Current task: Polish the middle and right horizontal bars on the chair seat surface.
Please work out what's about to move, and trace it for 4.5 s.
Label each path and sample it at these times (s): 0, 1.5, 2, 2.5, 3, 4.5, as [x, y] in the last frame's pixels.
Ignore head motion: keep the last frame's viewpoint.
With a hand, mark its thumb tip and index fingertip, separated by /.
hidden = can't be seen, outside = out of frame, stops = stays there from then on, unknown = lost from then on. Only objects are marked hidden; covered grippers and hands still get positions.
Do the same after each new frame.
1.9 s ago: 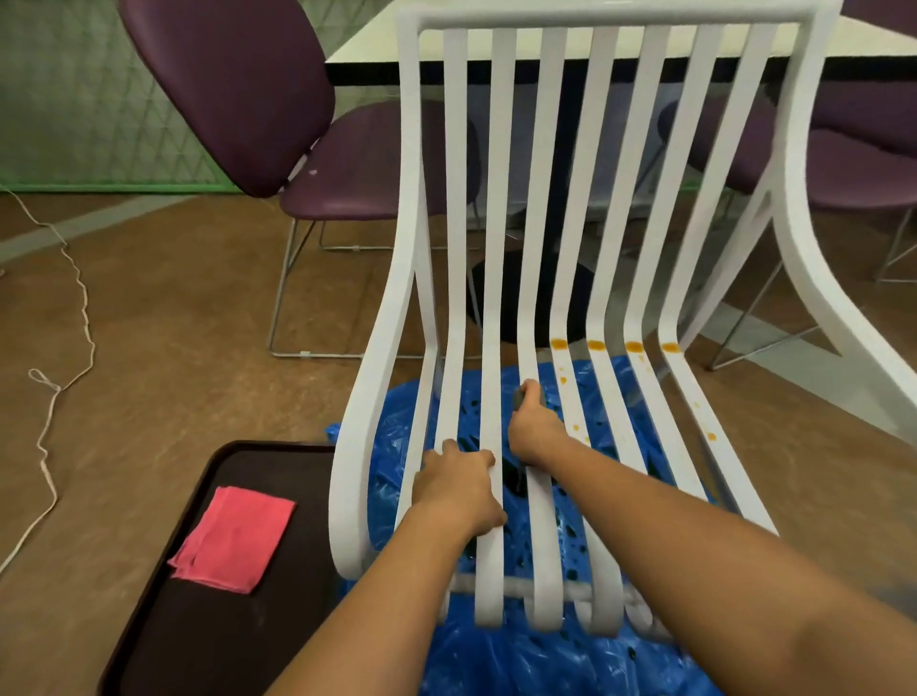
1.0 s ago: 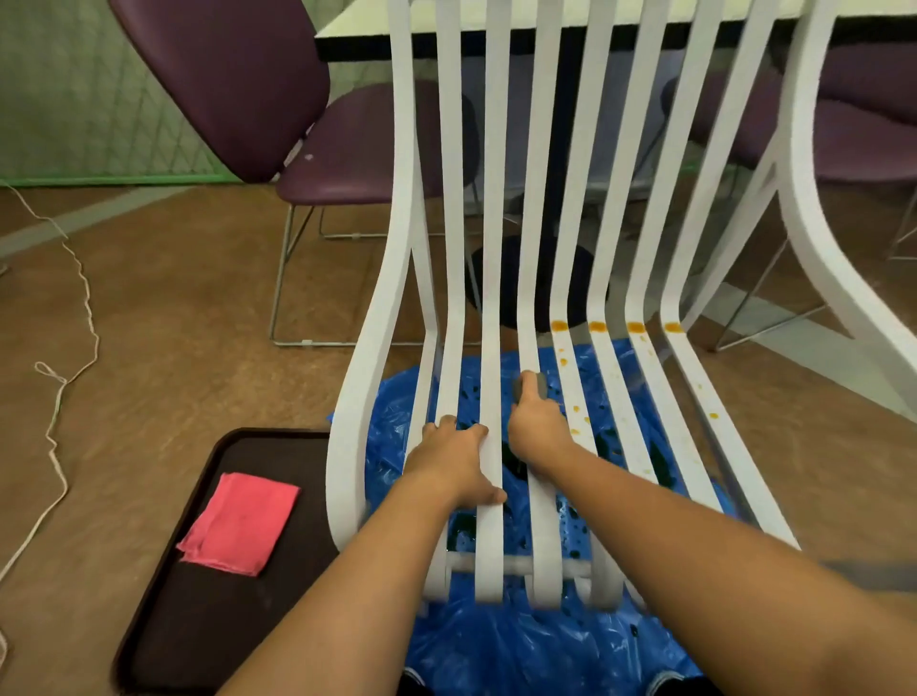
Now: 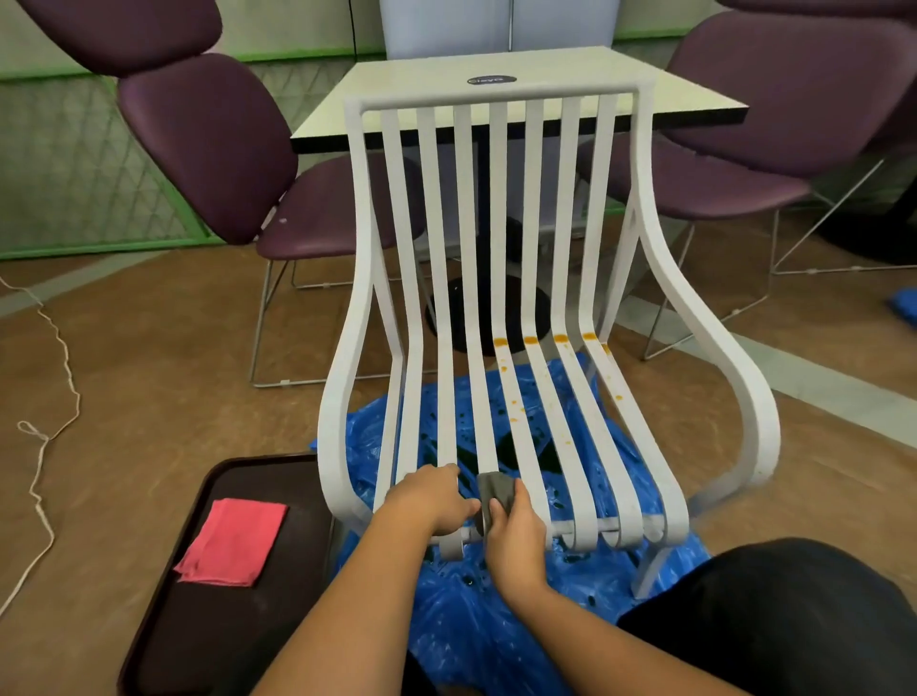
gray cleaning cloth: [496, 492] [524, 461] [543, 477] [532, 458] [530, 448] [515, 417]
left hand: [477, 502]/[455, 466] [477, 471]/[452, 451] [477, 475]/[451, 456] [479, 466]/[449, 444] [490, 452]/[445, 428] [485, 442]/[446, 421]
right hand: [498, 500]/[495, 491] [523, 464]/[522, 462] [536, 485]/[551, 475] [531, 461]/[531, 482] [529, 453]/[530, 473] [511, 422]/[527, 423]

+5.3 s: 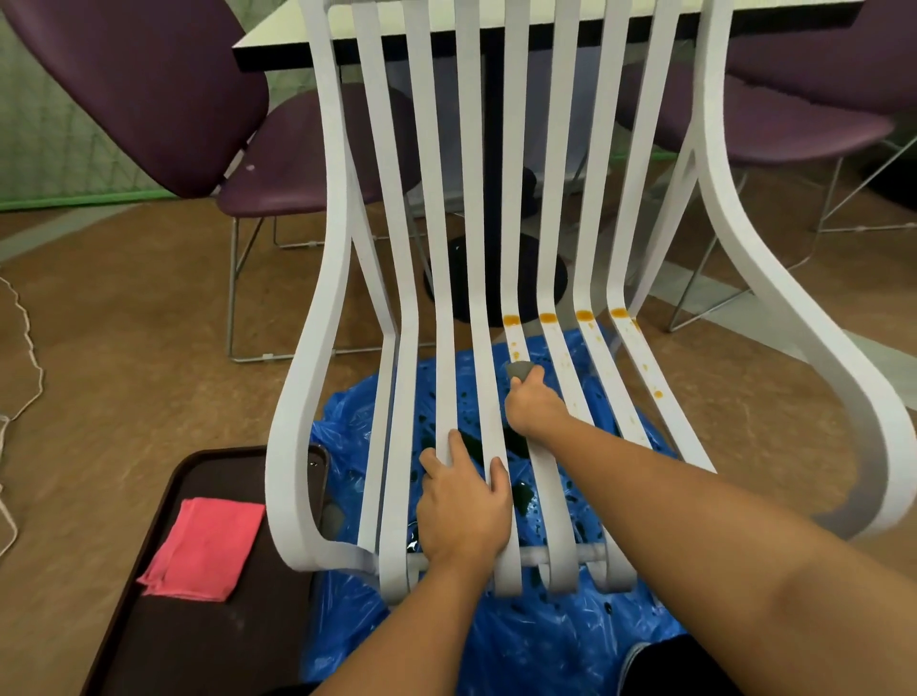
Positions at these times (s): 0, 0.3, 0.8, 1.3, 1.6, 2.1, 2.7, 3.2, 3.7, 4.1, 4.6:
gray cleaning cloth: [519, 370] [531, 423] [521, 371] [513, 315] [512, 308] [526, 386] [537, 437] [512, 331] [512, 317] [531, 406] [567, 482]
left hand: [493, 455]/[450, 428] [486, 453]/[449, 428] [487, 451]/[448, 426] [487, 448]/[446, 419] [487, 447]/[446, 418] [485, 450]/[450, 426] [482, 452]/[450, 428] [483, 449]/[449, 423] [485, 450]/[451, 425] [488, 454]/[453, 430] [480, 490]/[457, 454]
right hand: [517, 380]/[538, 369] [529, 433]/[544, 426] [514, 381]/[533, 377] [512, 336]/[515, 319] [509, 331]/[515, 320] [521, 392]/[540, 396] [529, 448]/[546, 453] [511, 345]/[523, 342] [511, 330]/[525, 324] [524, 413]/[544, 417] [572, 498]/[563, 509]

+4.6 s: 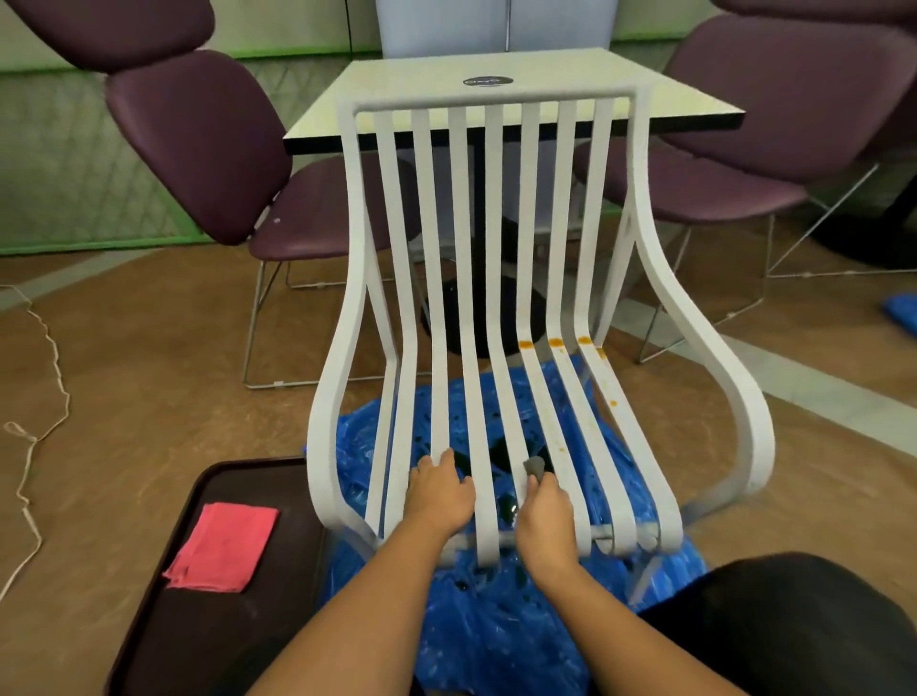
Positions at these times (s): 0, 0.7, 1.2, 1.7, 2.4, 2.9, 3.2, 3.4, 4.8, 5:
gray cleaning cloth: [534, 466] [449, 432] [447, 353] [440, 358] [451, 417] [459, 348] [446, 340] [440, 359] [521, 422] [537, 434]
left hand: [466, 475]/[447, 449] [404, 456]/[388, 441] [433, 444]/[387, 437] [433, 443]/[385, 436] [429, 445]/[388, 437] [427, 443]/[383, 430] [427, 441]/[384, 430] [429, 443]/[387, 434] [491, 395]/[508, 407] [504, 407]/[514, 407]
right hand: [537, 478]/[532, 489] [449, 440]/[453, 418] [445, 360]/[452, 348] [436, 368]/[440, 353] [454, 426]/[458, 398] [454, 362]/[470, 340] [458, 366]/[454, 328] [429, 373]/[423, 355] [519, 397]/[506, 389] [527, 428]/[536, 399]

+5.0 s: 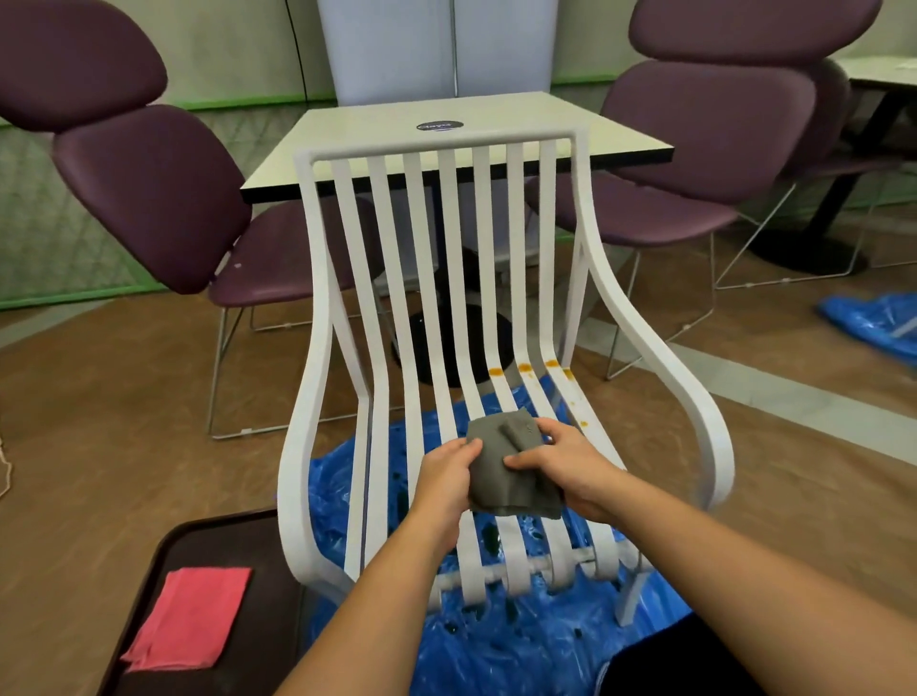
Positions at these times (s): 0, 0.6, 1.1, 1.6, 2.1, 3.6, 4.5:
gray cleaning cloth: [512, 464] [544, 513] [532, 520] [521, 490] [529, 486] [521, 463] [493, 377]
left hand: [477, 440]/[487, 439] [510, 498]/[501, 512] [501, 491]/[503, 508] [457, 486]/[438, 473] [467, 481]/[453, 450] [476, 487]/[479, 454] [491, 480]/[481, 450]
right hand: [501, 459]/[508, 428] [571, 483]/[564, 457] [528, 492]/[542, 494] [521, 480]/[540, 484] [525, 512]/[547, 499] [520, 472]/[540, 466] [497, 398]/[512, 377]

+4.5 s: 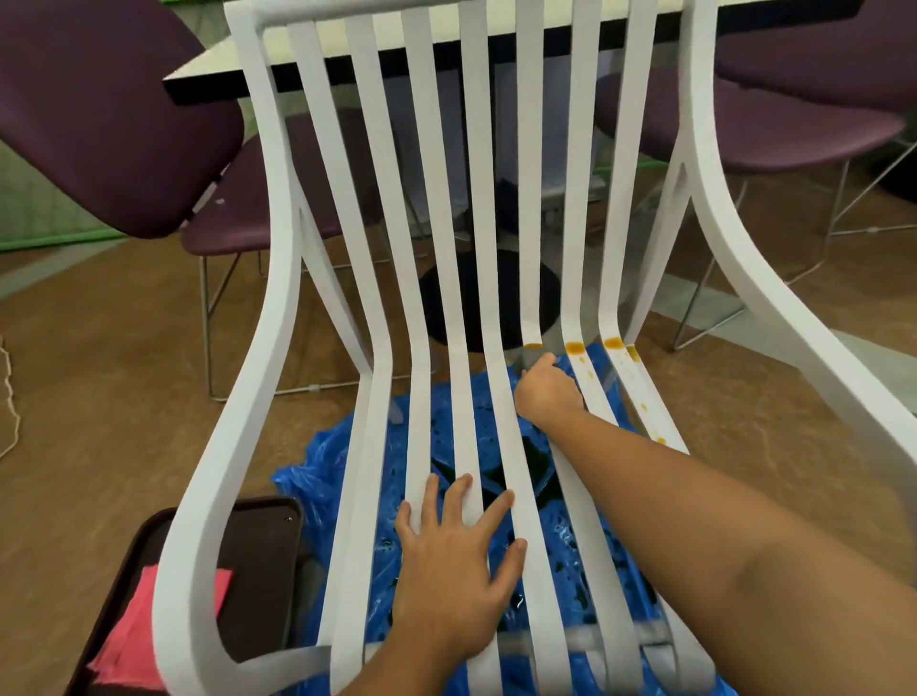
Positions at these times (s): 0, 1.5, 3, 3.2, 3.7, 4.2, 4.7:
gray cleaning cloth: [530, 359] [556, 465] [526, 347] [538, 375] [564, 487] [570, 509] [547, 421]
right hand: [535, 389]/[556, 360] [553, 483]/[578, 475] [528, 365]/[544, 354] [536, 403]/[566, 372] [559, 510]/[583, 500] [567, 529]/[588, 526] [542, 452]/[566, 429]

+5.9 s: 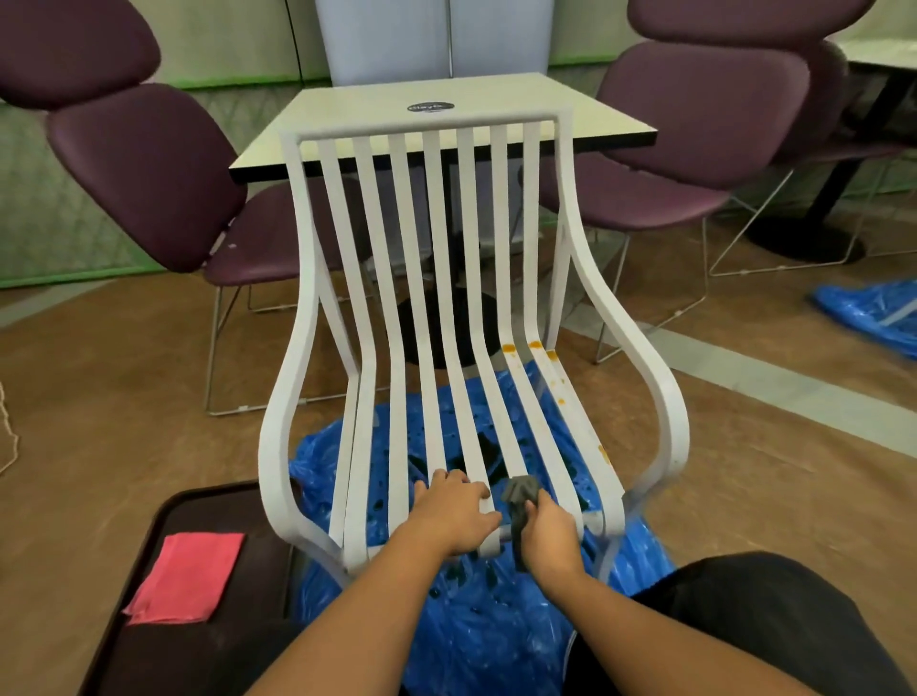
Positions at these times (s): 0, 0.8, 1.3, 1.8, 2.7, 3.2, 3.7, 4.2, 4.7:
gray cleaning cloth: [520, 502] [526, 439] [506, 435] [512, 438] [506, 434] [502, 437] [588, 464] [576, 478] [553, 481]
left hand: [499, 510]/[486, 490] [483, 420]/[507, 435] [495, 404]/[504, 409] [516, 424]/[511, 410] [477, 396]/[486, 405] [463, 387]/[471, 395] [481, 405]/[481, 422] [482, 429]/[472, 451] [473, 435]/[464, 456]
right hand: [529, 504]/[527, 508] [517, 412]/[502, 423] [496, 405]/[490, 412] [491, 396]/[485, 414] [524, 400]/[498, 411] [513, 420]/[500, 423] [574, 424]/[574, 429] [567, 449]/[563, 457] [557, 452]/[564, 461]

